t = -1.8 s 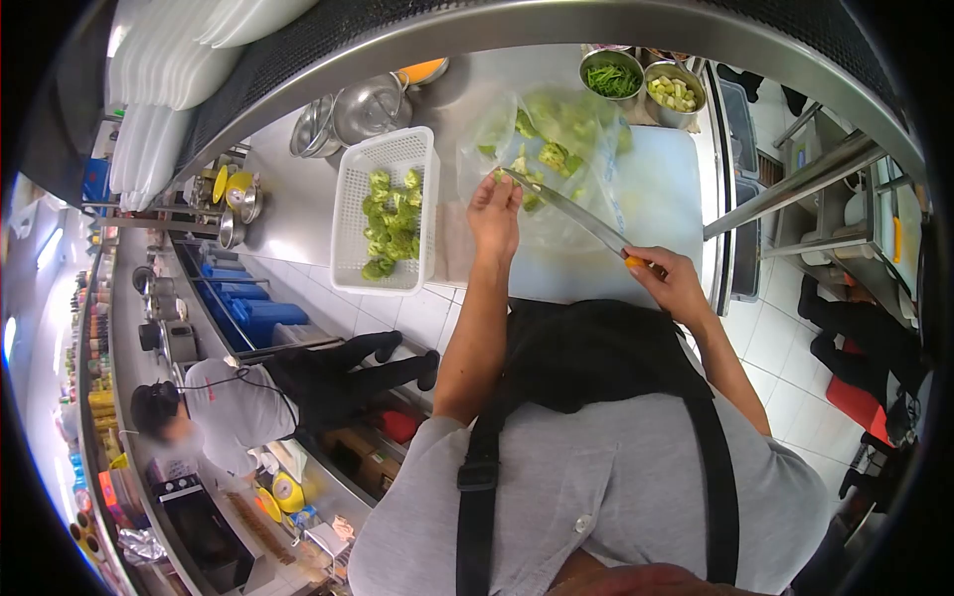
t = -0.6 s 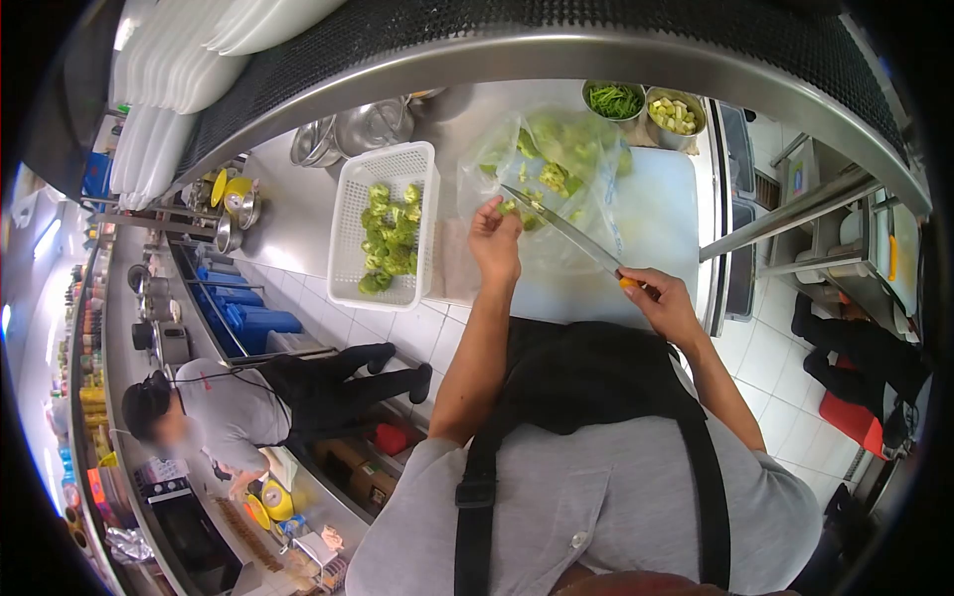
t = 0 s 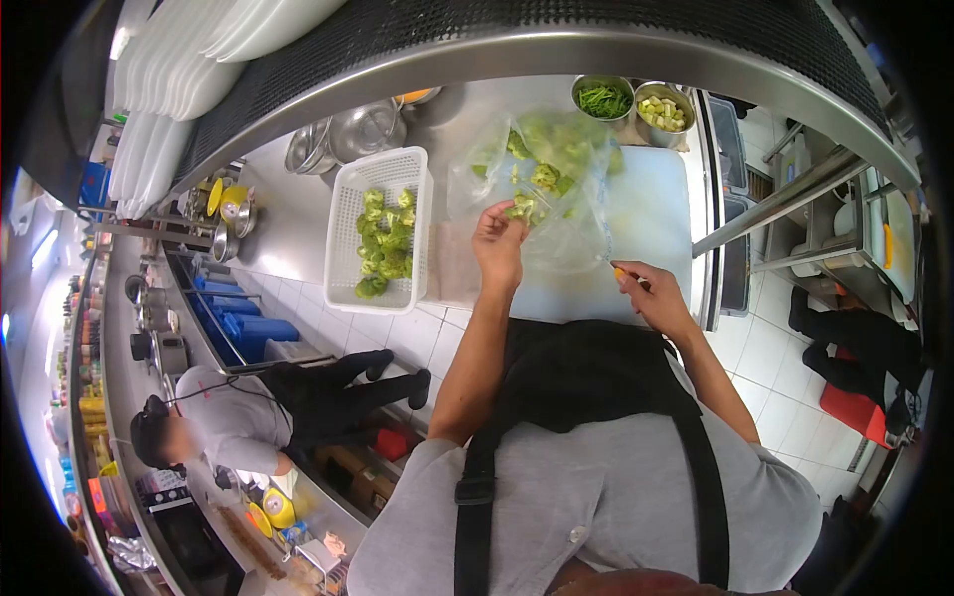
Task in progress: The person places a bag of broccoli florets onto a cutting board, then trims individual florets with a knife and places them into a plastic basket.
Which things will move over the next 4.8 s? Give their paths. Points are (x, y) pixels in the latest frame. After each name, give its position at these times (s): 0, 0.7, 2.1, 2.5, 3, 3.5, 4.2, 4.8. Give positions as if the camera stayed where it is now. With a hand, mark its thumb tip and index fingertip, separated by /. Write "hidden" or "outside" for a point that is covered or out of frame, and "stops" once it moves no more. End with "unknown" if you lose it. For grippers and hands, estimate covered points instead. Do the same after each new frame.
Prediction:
knife with orange handle: (590, 247) (577, 241) (582, 239) (587, 236) (571, 243) (572, 245) (569, 238) (566, 221)
broccoli floret: (522, 209) (502, 212) hidden hidden hidden hidden hidden hidden
broccoli floret: (479, 170) (479, 170) (485, 160) (496, 187) (500, 199) (496, 196) (508, 202) (395, 234)
left hand: (519, 217)/(508, 202) (483, 202)/(496, 202) (487, 172)/(473, 167) (503, 197)/(493, 188) (507, 209)/(492, 200) (506, 206)/(491, 203) (523, 215)/(509, 210) (420, 223)/(409, 215)
right hand: (622, 280)/(617, 268) (627, 286)/(620, 273) (627, 300)/(620, 268) (623, 283)/(622, 267) (616, 291)/(611, 275) (619, 294)/(613, 272) (614, 286)/(610, 267) (611, 268)/(606, 256)

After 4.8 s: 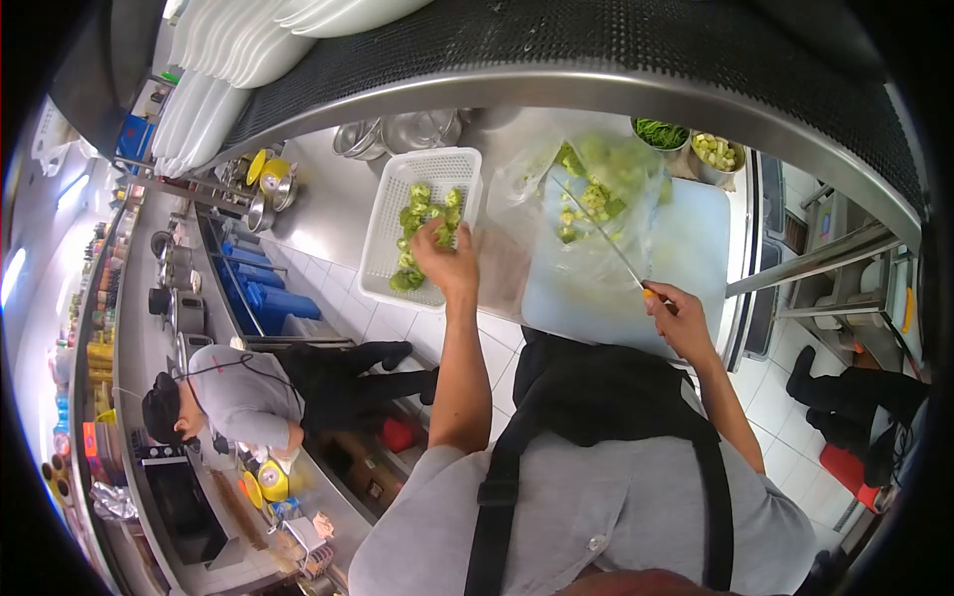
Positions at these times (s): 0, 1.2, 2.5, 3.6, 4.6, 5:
knife with orange handle: (613, 246) (635, 255) (611, 265) (621, 254) (601, 252) (600, 248)
broccoli floret: hidden (537, 168) (543, 208) (570, 243) (604, 308) (602, 302)
left hand: (470, 226)/(460, 217) (532, 185)/(524, 177) (547, 212)/(535, 204) (556, 245)/(572, 222) (599, 316)/(611, 297) (600, 308)/(608, 288)
right hand: (650, 298)/(645, 286) (664, 308)/(660, 294) (652, 321)/(647, 302) (640, 307)/(642, 282) (620, 311)/(622, 276) (620, 307)/(621, 271)

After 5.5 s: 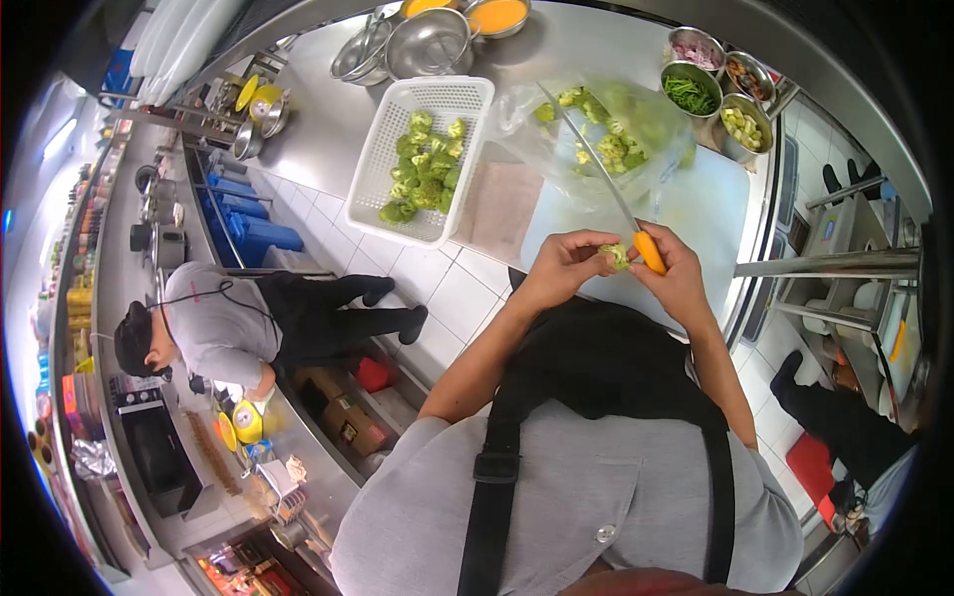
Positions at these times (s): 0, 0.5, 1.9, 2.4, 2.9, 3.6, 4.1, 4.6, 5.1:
knife with orange handle: (611, 185) (603, 181) (654, 209) (630, 217) (629, 216) (661, 208) (674, 219) (642, 205) (634, 208)
broccoli floret: (614, 256) (588, 236) hidden hidden hidden hidden hidden hidden hidden
broccoli floret: hidden hidden hidden hidden hidden hidden (595, 137) (592, 154) (573, 148)
left hand: (610, 260)/(619, 240) (579, 235)/(586, 219) (582, 146)/(574, 132) (578, 160)/(566, 146) (573, 157)/(562, 143) (581, 132)/(585, 132) (604, 145)/(593, 136) (591, 150)/(584, 141) (581, 145)/(564, 142)
right hand: (631, 267)/(635, 223) (630, 248)/(630, 210) (676, 271)/(673, 249) (666, 282)/(661, 262) (665, 283)/(663, 261) (679, 259)/(672, 240) (687, 266)/(682, 247) (671, 269)/(666, 250) (669, 279)/(665, 259)

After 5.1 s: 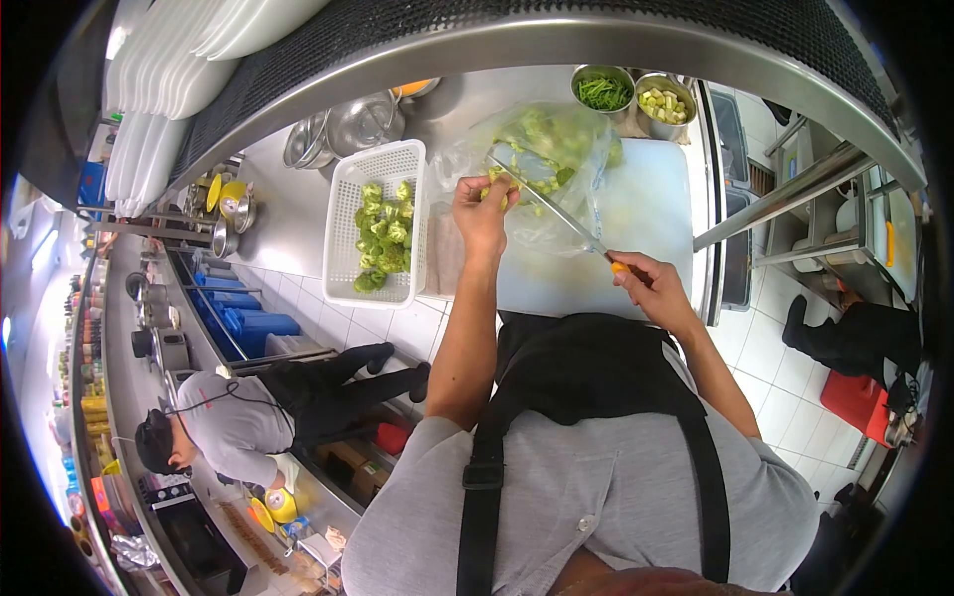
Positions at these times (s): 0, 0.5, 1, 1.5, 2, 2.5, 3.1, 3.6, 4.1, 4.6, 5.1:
knife with orange handle: (566, 221) (569, 221) (604, 235) (600, 226) (605, 223) (605, 211) (605, 207) (606, 206) (588, 228) stops
broccoli floret: (498, 183) (500, 185) (363, 220) hidden hidden hidden hidden hidden hidden hidden hidden
broccoli floret: hidden hidden hidden hidden hidden hidden hidden (554, 175) (520, 191) (511, 196) (506, 198)
left hand: (504, 179)/(488, 180) (516, 183)/(500, 186) (373, 207)/(352, 206) (532, 205)/(526, 204) (545, 224)/(540, 223) (534, 208)/(532, 204) (538, 197)/(534, 185) (550, 186)/(542, 179) (493, 180)/(511, 174) (492, 184)/(517, 179) (489, 186)/(500, 177)
right hand: (618, 276)/(611, 258) (617, 269)/(610, 254) (624, 261)/(615, 247) (624, 260)/(615, 245) (628, 262)/(621, 244) (633, 259)/(624, 239) (636, 258)/(628, 238) (636, 258)/(628, 240) (620, 269)/(612, 252) stops

